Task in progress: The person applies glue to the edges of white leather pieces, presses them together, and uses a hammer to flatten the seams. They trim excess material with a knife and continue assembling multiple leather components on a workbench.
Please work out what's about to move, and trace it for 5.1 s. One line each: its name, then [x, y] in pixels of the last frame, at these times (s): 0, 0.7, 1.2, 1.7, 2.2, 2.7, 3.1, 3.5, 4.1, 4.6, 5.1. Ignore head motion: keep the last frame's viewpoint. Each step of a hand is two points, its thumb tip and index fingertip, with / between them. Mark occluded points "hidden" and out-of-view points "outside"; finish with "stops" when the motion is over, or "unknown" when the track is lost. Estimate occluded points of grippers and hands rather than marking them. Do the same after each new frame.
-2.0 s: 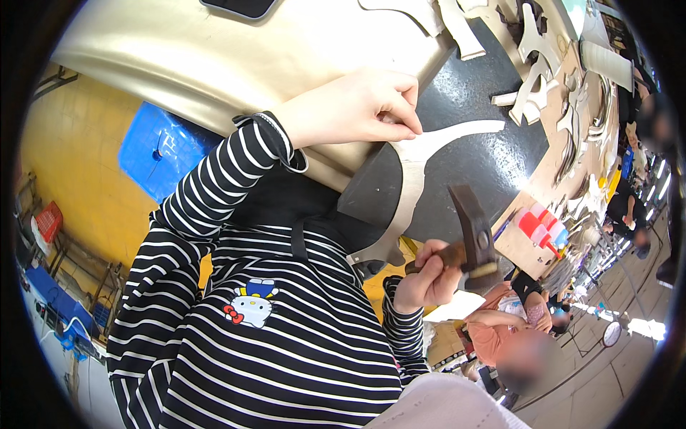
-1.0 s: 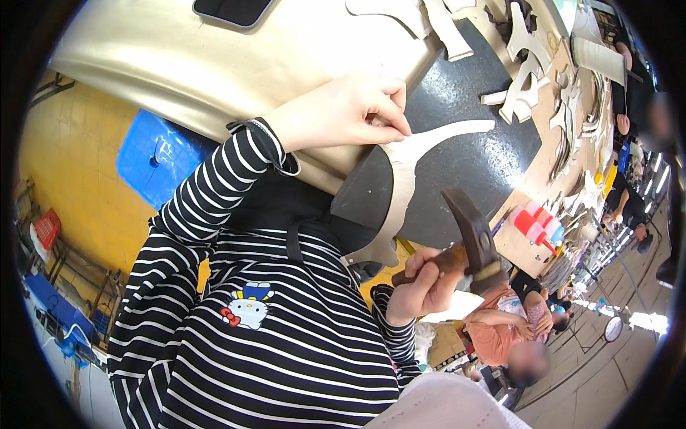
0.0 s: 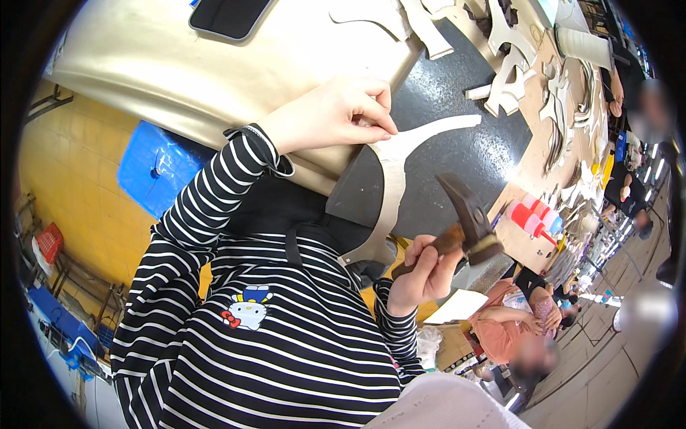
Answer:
wooden-handled hammer: [452, 238] [457, 190] stops
curved white leather piece: [392, 159] [348, 169] [375, 240] [404, 270] [427, 225] [603, 131] [569, 115] hidden hidden hidden hidden
bunch of white leather pieces: [507, 60] [507, 60] [507, 60] [507, 60] [507, 60] [507, 60] [507, 60] [484, 33] [494, 39] [591, 84] [607, 293]
left hand: [382, 138]/[392, 134] [324, 155]/[339, 144] [360, 234]/[375, 199] [394, 245]/[384, 246] [379, 185]/[389, 166] [352, 114]/[362, 110] [345, 112]/[358, 110] [346, 115]/[359, 113] [348, 118]/[361, 114] [344, 115]/[359, 111] [327, 99]/[338, 96]
right hand: [429, 247]/[435, 232] [407, 198]/[425, 176] [394, 252]/[395, 238] [416, 279]/[413, 263] [448, 260]/[466, 240] [608, 158]/[614, 154] [508, 59]/[519, 60] [505, 22]/[499, 29] [511, 17]/[501, 19] [594, 48]/[579, 48] [619, 319]/[618, 311]

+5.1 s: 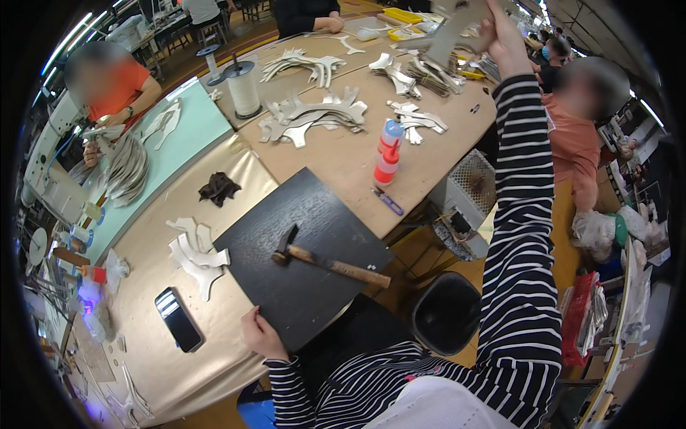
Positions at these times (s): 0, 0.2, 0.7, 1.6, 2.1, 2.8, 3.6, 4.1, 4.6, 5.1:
bunch of white leather pieces: [461, 32] [489, 87] [476, 93] hidden hidden hidden [462, 105] stops
bunch of white and cream leather pieces: [196, 255] [196, 255] [196, 255] [196, 255] [201, 227] [199, 236] [183, 246] [253, 231] [394, 181] [504, 135]
left hand: [256, 315]/[256, 309] [251, 318]/[251, 312] [238, 325]/[241, 320] [206, 278]/[191, 276] [217, 231]/[179, 231] [206, 247]/[190, 249] [189, 251]/[186, 248] [262, 252]/[263, 233] [387, 212]/[380, 194] [335, 243]/[336, 242]
right hand: outside/[484, 2] [509, 78]/[506, 79] [499, 103]/[491, 101] [469, 96]/[456, 88] [463, 145]/[448, 127] [461, 208]/[454, 194] [410, 234]/[399, 222] [277, 240]/[263, 240] [399, 223]/[391, 205] [510, 133]/[507, 127]

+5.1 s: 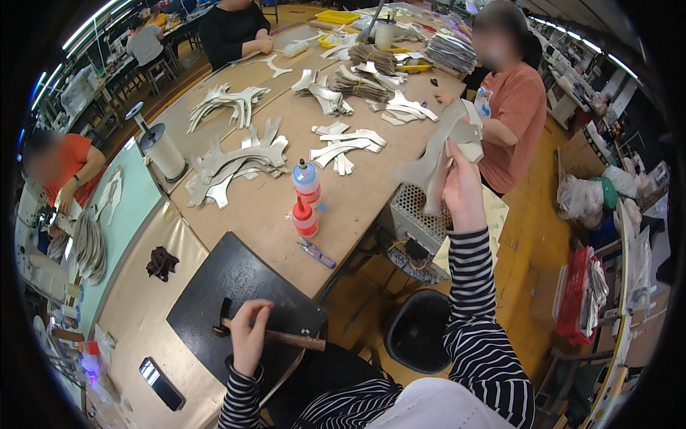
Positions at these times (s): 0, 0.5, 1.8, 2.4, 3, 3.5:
bunch of white and cream leather pieces: [448, 145] [420, 116] [397, 105] stops
blue bottle with red label: [307, 182] [307, 182] [306, 182] [424, 124] [420, 112] [420, 112]
left hand: [268, 308]/[270, 306] [266, 341]/[265, 327] [265, 329]/[266, 316] [266, 337]/[265, 323] [265, 333]/[264, 319] [264, 329]/[263, 315]
right hand: [454, 142]/[452, 133] [421, 112]/[424, 107] [304, 196]/[304, 158] [417, 119]/[430, 116] [399, 116]/[422, 107] [290, 236]/[294, 195]

